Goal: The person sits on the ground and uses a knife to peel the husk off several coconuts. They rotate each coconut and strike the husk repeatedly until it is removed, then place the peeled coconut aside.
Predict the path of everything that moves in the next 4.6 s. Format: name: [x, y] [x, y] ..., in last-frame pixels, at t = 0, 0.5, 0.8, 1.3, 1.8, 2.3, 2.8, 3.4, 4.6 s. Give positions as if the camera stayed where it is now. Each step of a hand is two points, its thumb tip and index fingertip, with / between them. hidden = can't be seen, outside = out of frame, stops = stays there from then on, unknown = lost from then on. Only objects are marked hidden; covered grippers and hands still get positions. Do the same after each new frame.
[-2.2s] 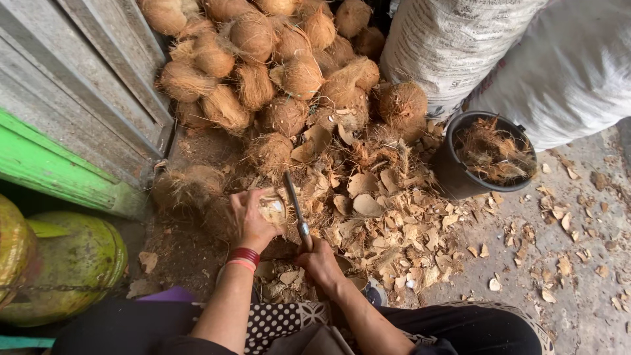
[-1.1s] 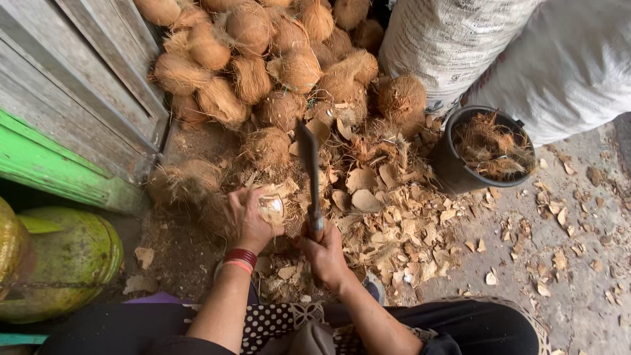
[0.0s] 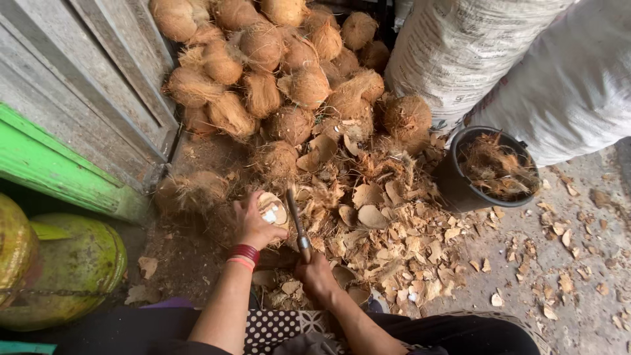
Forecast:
partly shelled coconut: [270, 210] [266, 211] [272, 207] [275, 205] [282, 203] [258, 210] [270, 208] [274, 206] [265, 213]
machete knife with wooden handle: [299, 227] [298, 226] [318, 204] [308, 208] [336, 200] [300, 221] [294, 219] [300, 225] [299, 223]
left hand: [283, 235]/[261, 191] [285, 235]/[260, 192] [282, 236]/[261, 191] [287, 234]/[269, 189] [293, 228]/[276, 184] [275, 232]/[249, 194] [285, 232]/[268, 189] [283, 231]/[267, 186] [276, 239]/[254, 201]
right hand: [299, 270]/[298, 267] [303, 263]/[299, 263] [306, 249]/[306, 250] [304, 264]/[306, 259] [311, 256]/[318, 257] [304, 257]/[299, 260] [299, 267]/[299, 260] [304, 268]/[303, 263] [297, 261]/[292, 258]

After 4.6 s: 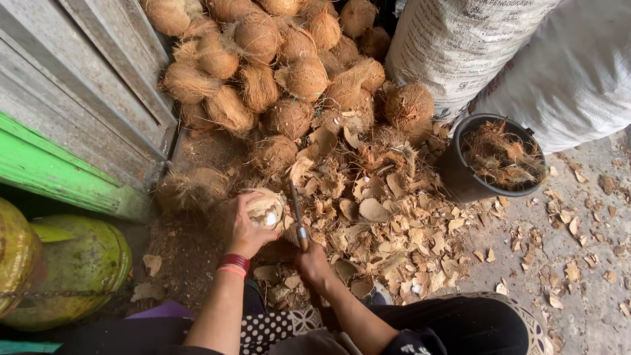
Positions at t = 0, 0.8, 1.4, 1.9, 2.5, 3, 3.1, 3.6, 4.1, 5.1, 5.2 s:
partly shelled coconut: [264, 210] [247, 226] [268, 206] [264, 217] [270, 210] [259, 226] [259, 214] [262, 218] [255, 220] [258, 217] [253, 220]
machete knife with wooden handle: [299, 219] [291, 225] [302, 220] [290, 212] [292, 217] [296, 233] [283, 213] [285, 211] [292, 226] [295, 221] [292, 214]
left hand: [277, 236]/[253, 198] [260, 234]/[231, 200] [273, 234]/[248, 202] [273, 237]/[249, 193] [279, 233]/[255, 192] [264, 246]/[251, 199] [270, 241]/[252, 200] [277, 227]/[252, 194] [268, 217]/[234, 202] [271, 233]/[246, 203] [265, 242]/[244, 206]
right hand: [298, 258]/[293, 255] [293, 268]/[294, 261] [298, 267]/[298, 257] [298, 268]/[296, 261] [300, 273]/[300, 267] [301, 267]/[295, 265] [295, 263]/[292, 259] [291, 260]/[294, 254] [294, 264]/[294, 266] [297, 265]/[298, 260] [297, 265]/[298, 258]

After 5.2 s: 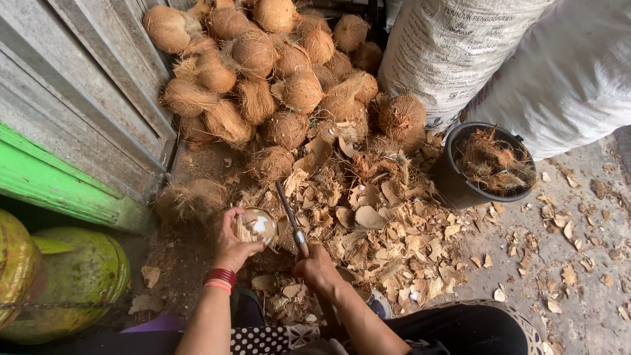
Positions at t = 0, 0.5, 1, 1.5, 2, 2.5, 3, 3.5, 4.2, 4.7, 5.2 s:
partly shelled coconut: [254, 227] [260, 225] [266, 219] [277, 216] [268, 218] [269, 221] [251, 225] [253, 221] [270, 222] [266, 217] [257, 222]
machete knife with wooden handle: [293, 221] [291, 230] [297, 231] [307, 225] [298, 234] [298, 235] [289, 237] [287, 240] [311, 225] [297, 228] [281, 228]
left hand: [266, 248]/[245, 214] [267, 249]/[258, 208] [269, 245]/[261, 205] [286, 240]/[263, 200] [271, 242]/[263, 207] [270, 240]/[260, 207] [271, 236]/[230, 213] [269, 243]/[251, 206] [276, 244]/[263, 196] [274, 242]/[259, 197] [275, 242]/[250, 207]
right hand: [298, 271]/[299, 264] [297, 272]/[299, 264] [299, 269]/[302, 264] [306, 273]/[310, 266] [297, 270]/[297, 263] [300, 269]/[300, 264] [295, 282]/[296, 276] [300, 280]/[297, 276] [309, 266]/[308, 261] [299, 274]/[301, 271] [289, 279]/[287, 273]

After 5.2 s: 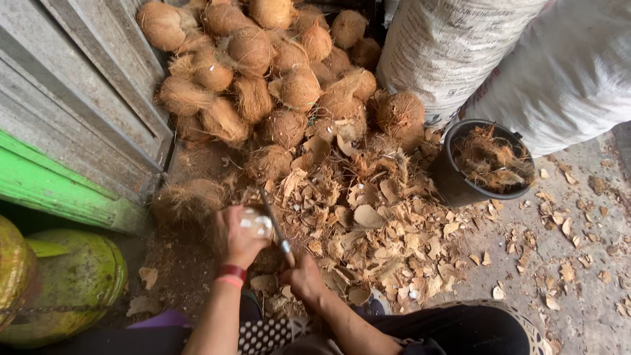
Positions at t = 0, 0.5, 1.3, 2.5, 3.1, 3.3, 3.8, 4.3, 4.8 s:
partly shelled coconut: [253, 225] [270, 227] [263, 230] [264, 229] [268, 227] [271, 220] [274, 223] [247, 231] [263, 221]
machete knife with wooden handle: [278, 231] [305, 209] [296, 209] [287, 223] [295, 221] [300, 225] [304, 229] [306, 233] [297, 234]
left hand: [272, 244]/[246, 210] [283, 246]/[262, 213] [277, 247]/[242, 209] [268, 255]/[256, 210] [275, 250]/[263, 204] [275, 245]/[267, 203] [275, 248]/[266, 202] [261, 244]/[235, 206] [274, 245]/[248, 206]
right hand: [287, 282]/[285, 276] [303, 272]/[309, 269] [301, 264]/[303, 259] [294, 273]/[292, 266] [294, 269]/[295, 265] [294, 274]/[296, 269] [299, 276]/[300, 269] [298, 270]/[302, 264] [301, 272]/[297, 273]

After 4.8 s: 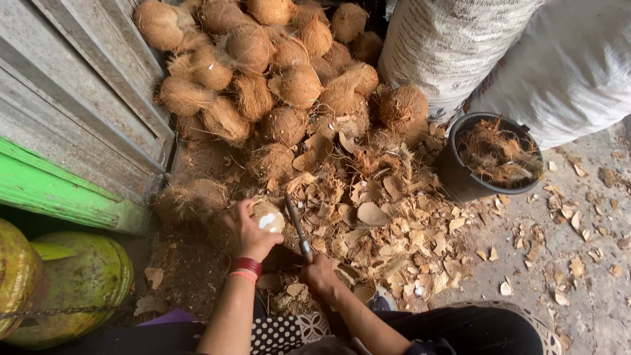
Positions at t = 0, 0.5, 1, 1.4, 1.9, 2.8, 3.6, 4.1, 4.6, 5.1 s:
partly shelled coconut: [265, 218] [263, 223] [256, 220] [254, 221] [250, 229] [246, 222] [253, 214] stops
left hand: [276, 241]/[249, 203] [279, 229]/[242, 206] [276, 221]/[236, 202] [276, 233]/[227, 213] [274, 244]/[222, 213] [266, 226]/[230, 210] [264, 218]/[233, 204] [263, 218]/[232, 206] stops

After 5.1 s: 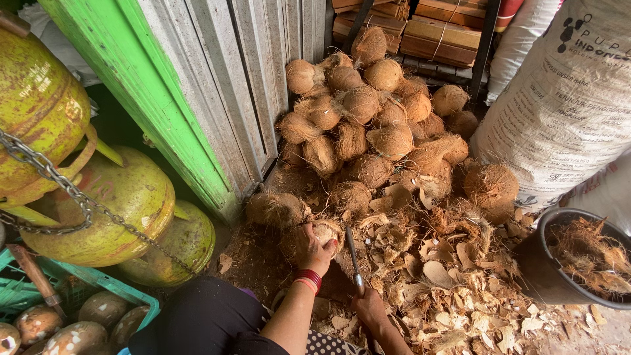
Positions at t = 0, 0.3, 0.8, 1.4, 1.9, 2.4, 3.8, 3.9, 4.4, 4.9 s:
partly shelled coconut: [324, 237] [324, 239] [330, 239] [334, 229] [333, 231] [338, 228] [340, 240] [340, 237] [342, 245] [338, 250]
machete knife with wooden handle: [354, 263] [355, 263] [357, 260] [361, 261] [359, 260] [363, 262] [359, 259] [359, 261] [367, 245] [364, 248]
left hand: [336, 239]/[310, 223] [335, 244]/[312, 226] [337, 255]/[323, 225] [344, 248]/[327, 213] [339, 246]/[329, 214] [345, 249]/[335, 217] [348, 264]/[334, 222] [349, 260]/[333, 223] [342, 263]/[341, 231] [337, 268]/[338, 237]
right hand: [358, 299]/[354, 303] [359, 299]/[356, 303] [360, 291]/[359, 290] [355, 302]/[353, 300] [360, 293]/[356, 297] [361, 301]/[357, 302] [356, 304]/[352, 299] [354, 306]/[352, 301] [366, 298]/[364, 294] [361, 299]/[359, 291]

